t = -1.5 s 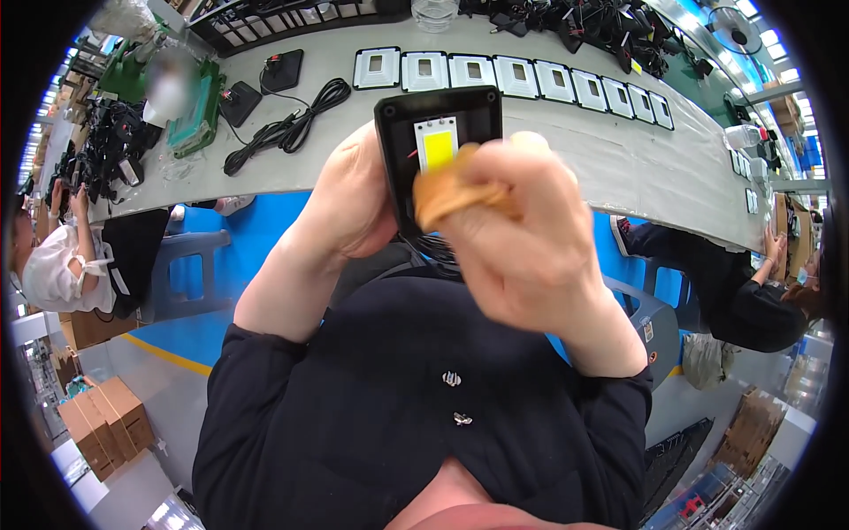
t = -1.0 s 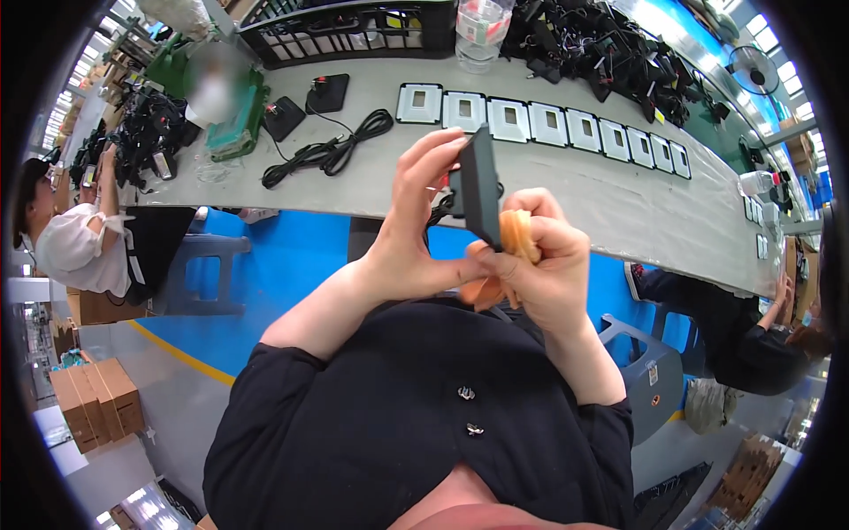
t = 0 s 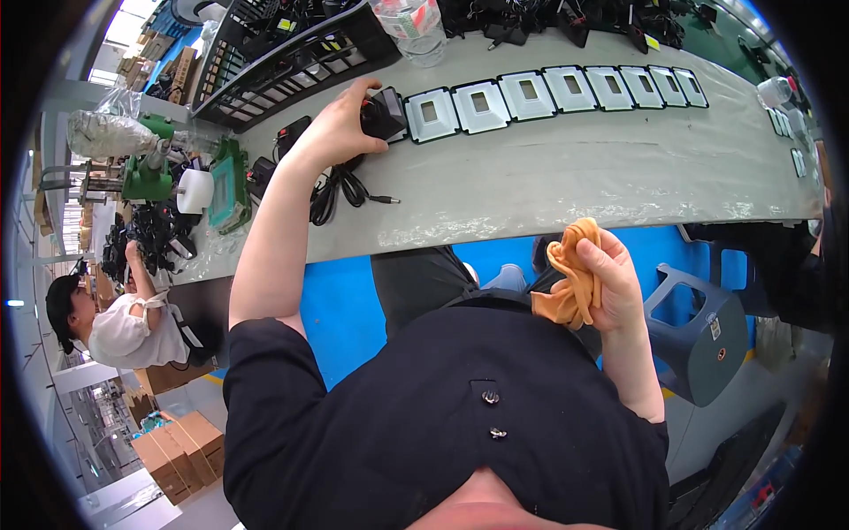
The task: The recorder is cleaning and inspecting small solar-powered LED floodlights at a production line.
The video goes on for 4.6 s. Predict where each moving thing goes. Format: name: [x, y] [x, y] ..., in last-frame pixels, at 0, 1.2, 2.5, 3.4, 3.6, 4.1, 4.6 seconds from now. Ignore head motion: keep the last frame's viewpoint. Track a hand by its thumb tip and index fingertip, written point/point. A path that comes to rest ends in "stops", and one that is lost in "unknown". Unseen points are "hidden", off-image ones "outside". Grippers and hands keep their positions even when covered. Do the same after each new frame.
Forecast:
orange cleaning cloth: [568, 276] [560, 275] [611, 298] [608, 294] [607, 229] [562, 182] [500, 188]
black LED floodlight with cable: [382, 113] [391, 115] [342, 109] stops
black LED floodlight with cable: hidden hidden outside [267, 8] [467, 108] [479, 176] [490, 195]
black LED floodlight with cable: hidden hidden hidden [371, 81] [519, 192] [523, 183] [523, 183]
left hand: [381, 145]/[378, 88] [396, 140]/[392, 91] outside [173, 26]/outside [393, 85]/[439, 78] [430, 154]/[465, 151] [457, 163]/[488, 162]
right hand: [585, 240]/[570, 232] [568, 247]/[556, 240] [628, 268]/[623, 261] [621, 262]/[610, 247] [597, 212]/[600, 196] [549, 201]/[552, 172] [510, 216]/[506, 206]

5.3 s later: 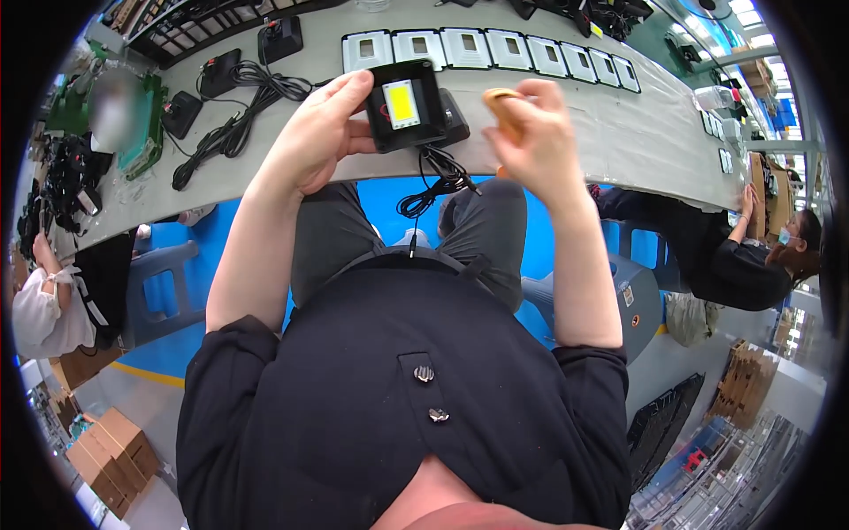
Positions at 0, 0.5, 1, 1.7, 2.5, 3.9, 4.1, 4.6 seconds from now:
orange cleaning cloth: [503, 114] [436, 116] [468, 108] [491, 50] [629, 140] [624, 132] [633, 154] [605, 184]
black LED floodlight with cable: [405, 105] [373, 108] [384, 113] [483, 164] [351, 107] [371, 130] [366, 121] [365, 40]
black LED floodlight with cable: [451, 119] [424, 111] [443, 117] [358, 31] [609, 103] [574, 106] stops
left hand: [365, 71]/[391, 80] [328, 87]/[357, 93] [339, 88]/[370, 93] [474, 180]/[483, 149] [357, 118]/[319, 90] [369, 161]/[367, 108] [366, 148]/[360, 97] [363, 64]/[356, 20]
right hand: [493, 129]/[493, 100] [445, 120]/[439, 114] [465, 114]/[461, 101] [492, 49]/[502, 20] [625, 100]/[628, 96] [622, 119]/[630, 113] [630, 143]/[637, 134] [594, 185]/[597, 173]

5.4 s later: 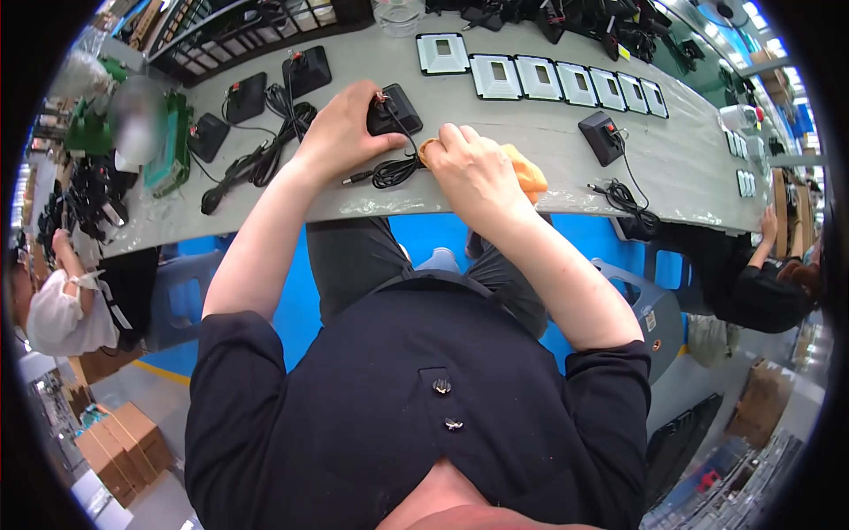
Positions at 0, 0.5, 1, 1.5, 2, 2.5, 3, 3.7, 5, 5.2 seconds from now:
orange cleaning cloth: [520, 172] [512, 191] [565, 263] [572, 283] [590, 280] [678, 309] [630, 269] [571, 224] [505, 138] [519, 142]
black LED floodlight with cable: [394, 113] [391, 124] [385, 118] [321, 57] stops
black LED floodlight with cable: [602, 138] [602, 138] [602, 138] [602, 138] [614, 146] [628, 149] [620, 186] [545, 215] [357, 128] [417, 125]
white reflector cover with black rim: [442, 53] [442, 53] [442, 53] [442, 53] [442, 53] [442, 53] [442, 53] [442, 53] [424, 128] [446, 129]
left hand: [396, 137]/[378, 92] [386, 152]/[380, 103] [395, 147]/[383, 96] [325, 77]/[318, 24] [603, 171]/[628, 128] [627, 150]/[610, 134] [588, 201]/[581, 163] [516, 326]/[499, 184] [368, 171]/[329, 127] [413, 162]/[403, 104]
right hand: [448, 165]/[444, 159] [511, 197]/[511, 185] [559, 265]/[569, 257] [566, 285]/[576, 275] [582, 283]/[595, 273] [684, 300]/[684, 286] [609, 300]/[629, 282] [546, 259]/[560, 241] [453, 149]/[434, 141] [515, 137]/[505, 121]

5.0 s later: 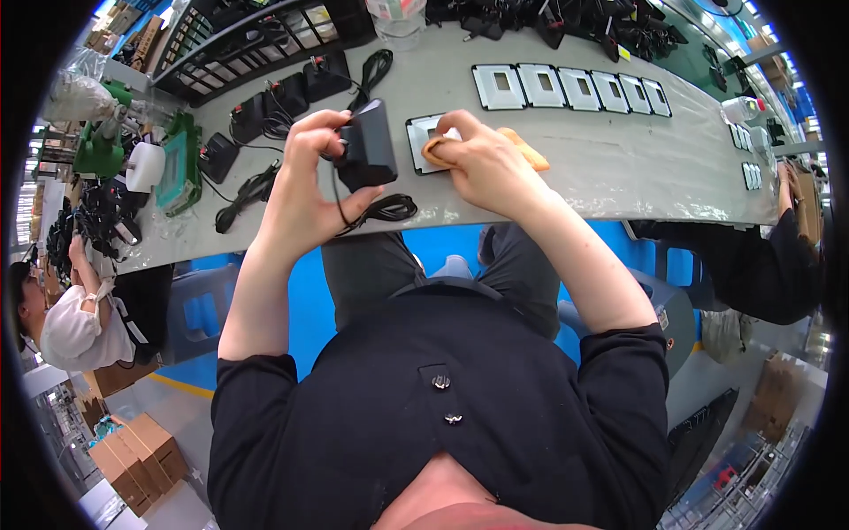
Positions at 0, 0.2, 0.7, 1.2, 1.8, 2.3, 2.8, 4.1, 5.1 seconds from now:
orange cleaning cloth: [511, 148] [524, 153] [540, 179] [497, 193] [446, 138] [494, 165] [632, 268] [518, 218] [519, 266]
black LED floodlight with cable: [366, 146] [425, 140] [444, 145] [450, 144] [417, 125] [393, 109] stops
black LED floodlight with cable: hidden hidden hidden hidden hidden hidden hidden [485, 131] [502, 222]
white reflector cover with black rim: [431, 142] [452, 143] hidden hidden hidden hidden hidden hidden hidden
left hand: [379, 188]/[339, 146] [422, 176]/[409, 120] [440, 180]/[445, 119] [456, 173]/[453, 124] [389, 211]/[394, 188] [295, 139]/[304, 115] [293, 6]/outside outside [426, 168]/[514, 180]
right hand: [460, 162]/[442, 154] [520, 148]/[510, 133] [540, 175]/[534, 162] [490, 171]/[479, 160] [450, 148]/[443, 133] [488, 149]/[487, 134] [643, 254]/[642, 240] [542, 167]/[518, 149] [504, 307]/[514, 278]

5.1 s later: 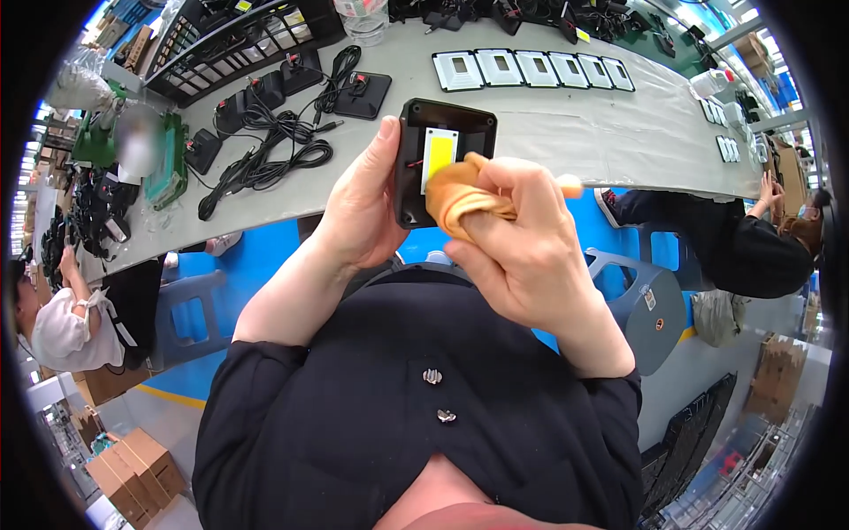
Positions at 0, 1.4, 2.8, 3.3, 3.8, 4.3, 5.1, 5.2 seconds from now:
orange cleaning cloth: [462, 196] [525, 182] [531, 133] [528, 143] [464, 111] [545, 130] [608, 209] [602, 205]
black LED floodlight with cable: [444, 162] [476, 158] [465, 64] [456, 87] [361, 153] [331, 147] stops
left hand: [370, 118]/[452, 123] [437, 169]/[495, 133] [456, 90]/[443, 44] [455, 109]/[446, 63] [371, 171]/[356, 127] [277, 105]/[279, 64] outside outside
right hand: [453, 240]/[458, 208] [505, 130]/[483, 133] [523, 69]/[506, 86] [527, 87]/[509, 101] [444, 133]/[463, 122] [534, 123]/[538, 110] [615, 191]/[611, 195] [608, 185]/[606, 190]

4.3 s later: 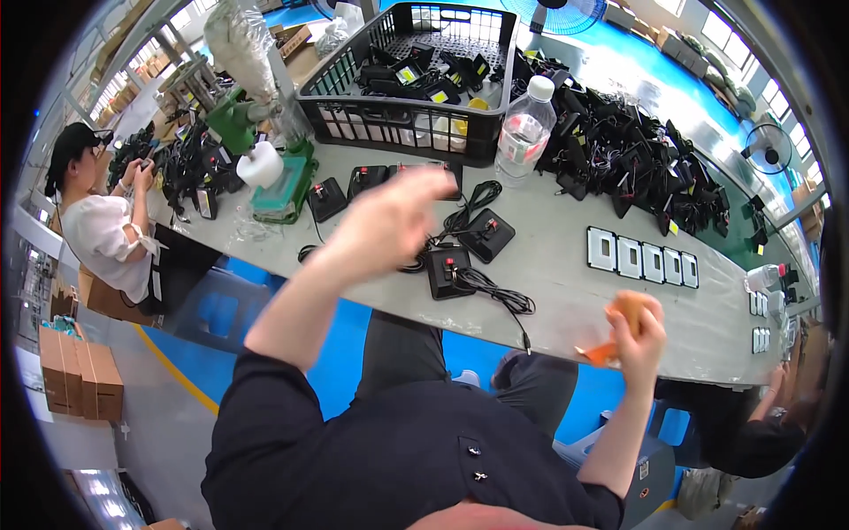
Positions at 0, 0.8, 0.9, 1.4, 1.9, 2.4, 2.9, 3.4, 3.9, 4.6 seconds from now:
orange cleaning cloth: [621, 325] [640, 398] [638, 394] [647, 373] [647, 360] [642, 394] [634, 379] [624, 410] [618, 382] [621, 402]
black LED floodlight with cable: hidden [425, 54] [407, 31] [553, 160] [632, 332] [624, 338] [632, 345] [615, 365] [614, 278] [595, 239]
left hand: [431, 215]/[449, 179] [436, 42]/[418, 46] [419, 29]/[398, 30] [571, 215]/[519, 69] [625, 369]/[662, 296] [628, 378]/[646, 322] [600, 400]/[654, 311] [574, 427]/[648, 356] [604, 317]/[635, 260] [592, 260]/[603, 220]
right hand: [615, 317]/[622, 306] [651, 385]/[647, 387] [648, 380]/[645, 382] [650, 382]/[656, 363] [619, 380]/[633, 373] [620, 409]/[637, 388] [609, 380]/[623, 379] [647, 383]/[630, 373] [653, 353]/[645, 340] [652, 379]/[647, 369]

